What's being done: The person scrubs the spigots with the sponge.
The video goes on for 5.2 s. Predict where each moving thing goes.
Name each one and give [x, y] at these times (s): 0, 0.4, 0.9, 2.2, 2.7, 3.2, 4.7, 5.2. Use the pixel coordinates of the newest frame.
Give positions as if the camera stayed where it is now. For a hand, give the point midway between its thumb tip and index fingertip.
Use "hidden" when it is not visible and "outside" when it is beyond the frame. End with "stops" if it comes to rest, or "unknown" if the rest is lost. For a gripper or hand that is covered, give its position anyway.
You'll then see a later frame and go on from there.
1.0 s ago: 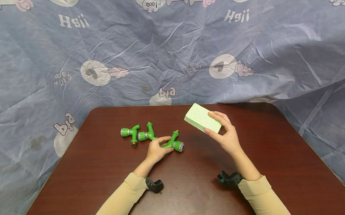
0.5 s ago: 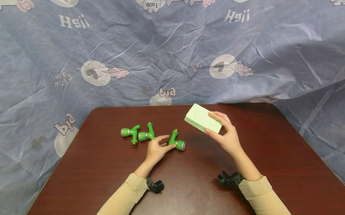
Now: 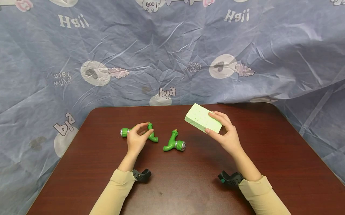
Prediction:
light green sponge: [203, 118] [203, 118] [201, 120] [200, 121] [199, 122] [196, 123] [186, 133] [185, 134]
green spigot: [151, 134] [151, 134] [150, 134] [150, 132] [156, 136] [160, 137] [168, 139] [170, 138]
left hand: [154, 127] [151, 132] [151, 135] [156, 127] [163, 130] [166, 132] [177, 137] [176, 137]
right hand: [212, 122] [212, 123] [211, 123] [209, 125] [208, 126] [206, 127] [196, 136] [194, 138]

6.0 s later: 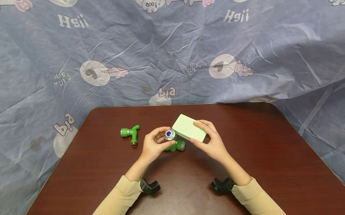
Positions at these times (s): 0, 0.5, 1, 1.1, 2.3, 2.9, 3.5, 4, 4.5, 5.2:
light green sponge: [189, 128] [189, 128] [195, 126] [194, 128] [200, 120] [192, 128] [190, 126] [192, 125] [194, 127] [194, 128]
green spigot: [171, 137] [171, 135] [172, 134] [172, 133] [174, 131] [174, 136] [175, 138] [174, 134] [173, 129] [173, 131]
left hand: [176, 136] [174, 135] [172, 133] [172, 133] [170, 134] [173, 136] [174, 137] [172, 135] [169, 132] [170, 135]
right hand: [197, 132] [197, 131] [202, 130] [200, 131] [207, 124] [201, 130] stops

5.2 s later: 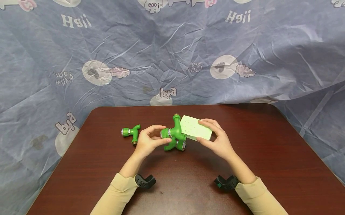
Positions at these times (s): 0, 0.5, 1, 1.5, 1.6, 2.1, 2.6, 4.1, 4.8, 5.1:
light green sponge: [195, 128] [198, 122] [197, 123] [201, 120] [200, 121] [195, 127] [197, 126] [193, 125] [200, 120] [195, 126]
green spigot: [175, 131] [173, 132] [177, 136] [176, 134] [175, 133] [172, 127] [169, 125] [172, 130] [174, 127] [176, 129]
left hand: [172, 135] [174, 137] [178, 140] [177, 138] [176, 137] [174, 133] [168, 128] [172, 132] [168, 127] [169, 127]
right hand: [202, 131] [206, 127] [205, 128] [209, 124] [208, 125] [204, 131] [207, 129] [203, 130] [207, 125] [201, 129]

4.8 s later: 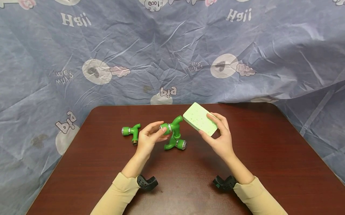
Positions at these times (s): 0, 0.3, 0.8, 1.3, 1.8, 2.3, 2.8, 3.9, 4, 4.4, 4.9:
light green sponge: [201, 119] [196, 125] [196, 124] [197, 124] [196, 122] [194, 122] [192, 129] [197, 124] stops
green spigot: [174, 126] [176, 128] [175, 127] [175, 127] [175, 127] [176, 129] [172, 131] [170, 121] [170, 121] [172, 126] [170, 132]
left hand: [168, 126] [169, 126] [170, 130] [169, 127] [170, 129] [173, 132] [173, 132] [166, 127] [166, 127] [168, 127] [170, 129]
right hand: [208, 124] [201, 129] [202, 128] [204, 127] [205, 127] [202, 129] [201, 133] [206, 129] stops

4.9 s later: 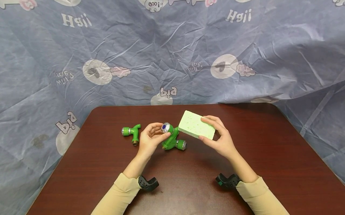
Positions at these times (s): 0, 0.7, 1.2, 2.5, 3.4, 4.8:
light green sponge: [197, 125] [189, 130] [187, 130] [196, 123] stops
green spigot: [170, 133] [170, 136] [170, 137] [160, 133] [161, 137] [161, 139]
left hand: [170, 129] [175, 135] [175, 136] [159, 126] [157, 132] [126, 123]
right hand: [205, 129] [198, 134] [196, 135] [204, 127] stops

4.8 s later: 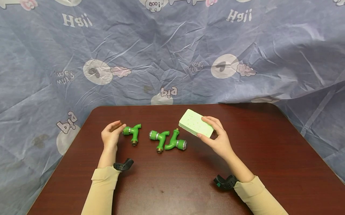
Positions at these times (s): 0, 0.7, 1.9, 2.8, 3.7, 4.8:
light green sponge: [196, 124] [196, 124] [196, 123] [193, 126] [189, 136] [191, 126]
green spigot: [134, 131] [134, 131] [143, 122] [171, 130] [165, 126] [177, 137]
left hand: [127, 123] [128, 128] [140, 121] [167, 130] [163, 128] [174, 135]
right hand: [204, 127] [204, 128] [204, 127] [201, 129] [197, 139] [200, 131]

